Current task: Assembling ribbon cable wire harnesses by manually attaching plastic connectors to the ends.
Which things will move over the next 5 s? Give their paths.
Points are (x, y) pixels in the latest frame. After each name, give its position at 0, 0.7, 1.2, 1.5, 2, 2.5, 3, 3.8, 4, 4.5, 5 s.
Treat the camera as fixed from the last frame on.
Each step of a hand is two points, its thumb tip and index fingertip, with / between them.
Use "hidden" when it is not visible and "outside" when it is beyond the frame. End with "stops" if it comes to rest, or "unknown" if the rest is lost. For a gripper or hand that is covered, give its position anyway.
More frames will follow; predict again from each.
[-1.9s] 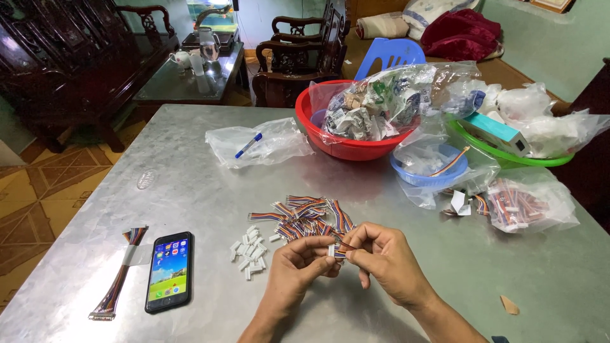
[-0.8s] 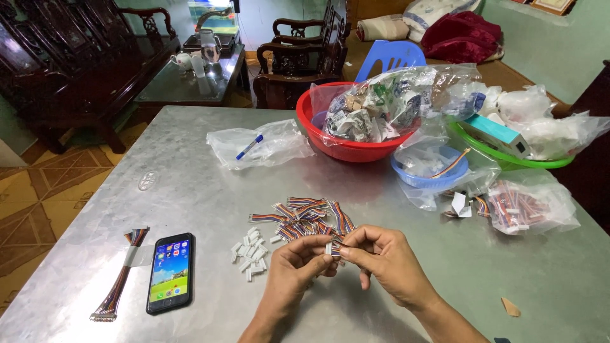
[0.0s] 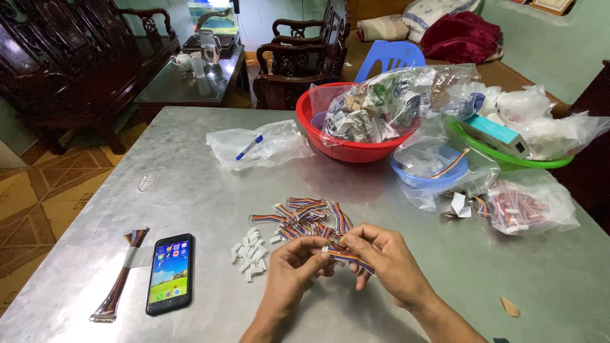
rainbow ribbon cable with white connector: (349, 257) (334, 255) stops
right hand: (343, 238)/(338, 251) (335, 253)/(338, 259) (342, 250)/(344, 255) (345, 252)/(350, 258) (344, 251)/(350, 258) (344, 250)/(350, 258) (344, 251)/(350, 257) (339, 252)/(343, 258) (335, 258)/(340, 257) (338, 255)/(340, 260) (341, 255)/(344, 258)

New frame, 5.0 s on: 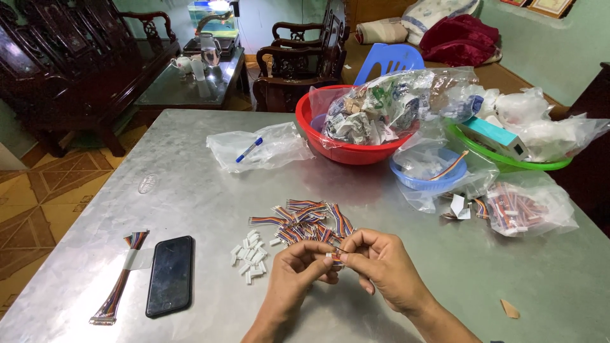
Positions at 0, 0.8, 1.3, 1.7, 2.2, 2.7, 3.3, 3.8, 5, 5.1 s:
rainbow ribbon cable with white connector: (337, 259) (341, 256) (339, 256) (331, 249) (330, 249) (329, 250) (331, 250) stops
left hand: (333, 258)/(335, 254) (332, 261)/(331, 248) (332, 260)/(331, 248) (323, 256)/(323, 242) stops
right hand: (341, 256)/(344, 260) (348, 257)/(352, 261) (344, 256)/(349, 261) (334, 250)/(337, 255) (333, 248)/(335, 254) (332, 248)/(333, 255) (332, 249)/(336, 257) (333, 247)/(336, 253) (340, 250)/(345, 258) (340, 251)/(345, 258)

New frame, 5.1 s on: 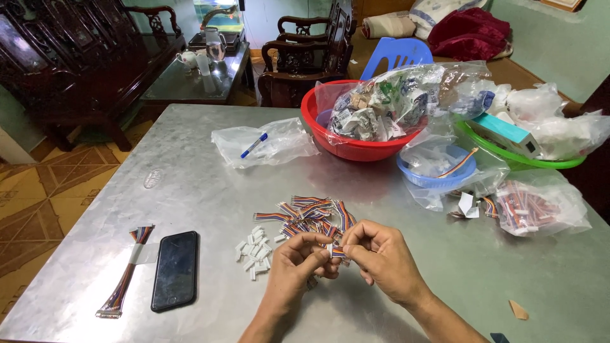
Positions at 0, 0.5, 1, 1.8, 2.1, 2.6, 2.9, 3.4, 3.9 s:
rainbow ribbon cable with white connector: (339, 251) (338, 251) (337, 251) (335, 252) (333, 248) (333, 247) (394, 227) (407, 236) (421, 245)
left hand: (328, 250)/(330, 243) (329, 250)/(331, 245) (328, 250)/(330, 244) (328, 250)/(330, 243) (326, 247)/(329, 237) (327, 245)/(328, 247) (332, 271)/(330, 257) (326, 261)/(327, 239) (319, 266)/(275, 217)
right hand: (345, 249)/(350, 256) (343, 248)/(350, 257) (342, 248)/(349, 257) (337, 250)/(342, 258) (338, 248)/(343, 257) (335, 248)/(337, 254) (387, 228)/(392, 233) (370, 253)/(373, 242) (332, 247)/(331, 227)

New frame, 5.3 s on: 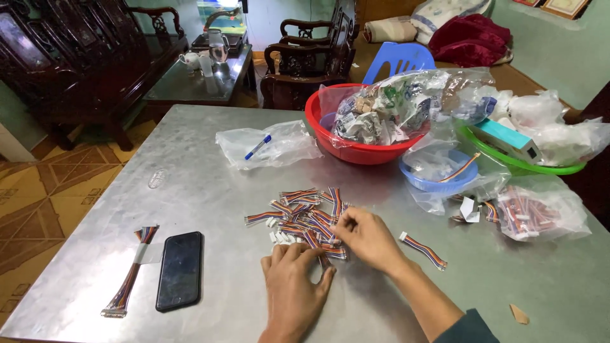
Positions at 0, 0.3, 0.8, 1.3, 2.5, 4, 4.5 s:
rainbow ribbon cable: (322, 229) (318, 235) (330, 237) (344, 239) (344, 244) (341, 238) (340, 238)
left hand: (333, 268)/(326, 252) (311, 267)/(311, 254) (325, 258)/(315, 253) (338, 264)/(342, 263) (344, 265)/(349, 266) (343, 257)/(342, 255) (340, 254)/(340, 257)
right hand: (332, 227)/(341, 235) (318, 253)/(330, 248) (330, 242)/(329, 234) (334, 250)/(346, 260) (348, 230)/(337, 240) outside/(182, 330) outside/(171, 331)

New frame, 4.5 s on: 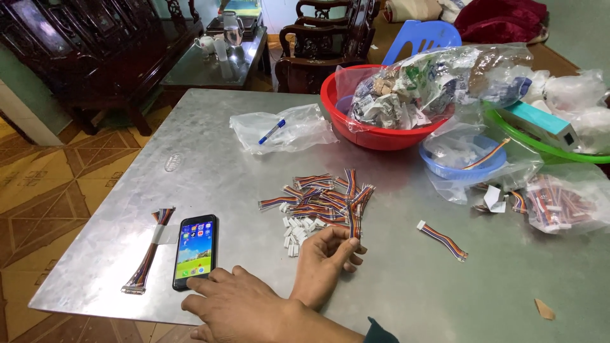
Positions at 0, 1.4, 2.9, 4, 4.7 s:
rainbow ribbon cable: (355, 224) (353, 220) (363, 224) (363, 223) (364, 236)
left hand: (355, 240)/(355, 243) (355, 235)/(356, 238) (352, 232)/(356, 239) (354, 235)/(358, 242) (229, 227)/(217, 196)
right hand: (192, 333)/(188, 307) (354, 235)/(355, 225) (356, 231)/(358, 238) (358, 233)/(359, 234) (351, 239)/(352, 242)

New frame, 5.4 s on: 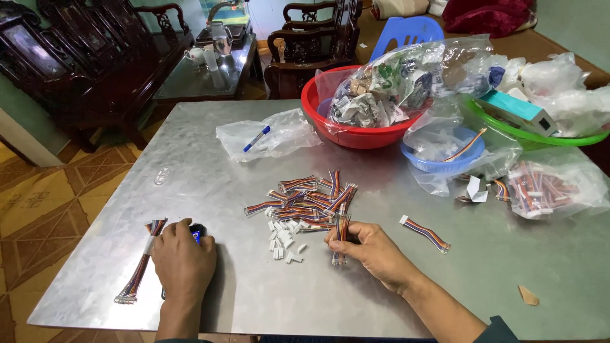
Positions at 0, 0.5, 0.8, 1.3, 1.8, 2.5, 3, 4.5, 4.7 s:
rainbow ribbon cable: (340, 238) (340, 236) (339, 235) (338, 236) (348, 231) (352, 230) (355, 221) (353, 228) (352, 228)
small white plastic connector: hidden hidden hidden hidden hidden hidden (316, 222) (327, 227) (326, 226)
left hand: (200, 240)/(187, 222) (200, 303)/(179, 283) (197, 309)/(181, 287) (214, 291)/(186, 262) (346, 248)/(336, 237) (316, 232)/(313, 236) (314, 222)/(315, 212) (325, 233)/(328, 218) (324, 231)/(328, 217)
right hand: (329, 243)/(328, 245) (328, 240)/(330, 241) (329, 238)/(330, 241) (328, 241)/(330, 244) (335, 238)/(338, 242) (342, 230)/(341, 228) (340, 226)/(337, 229) (337, 235)/(341, 242) (337, 233)/(340, 241)

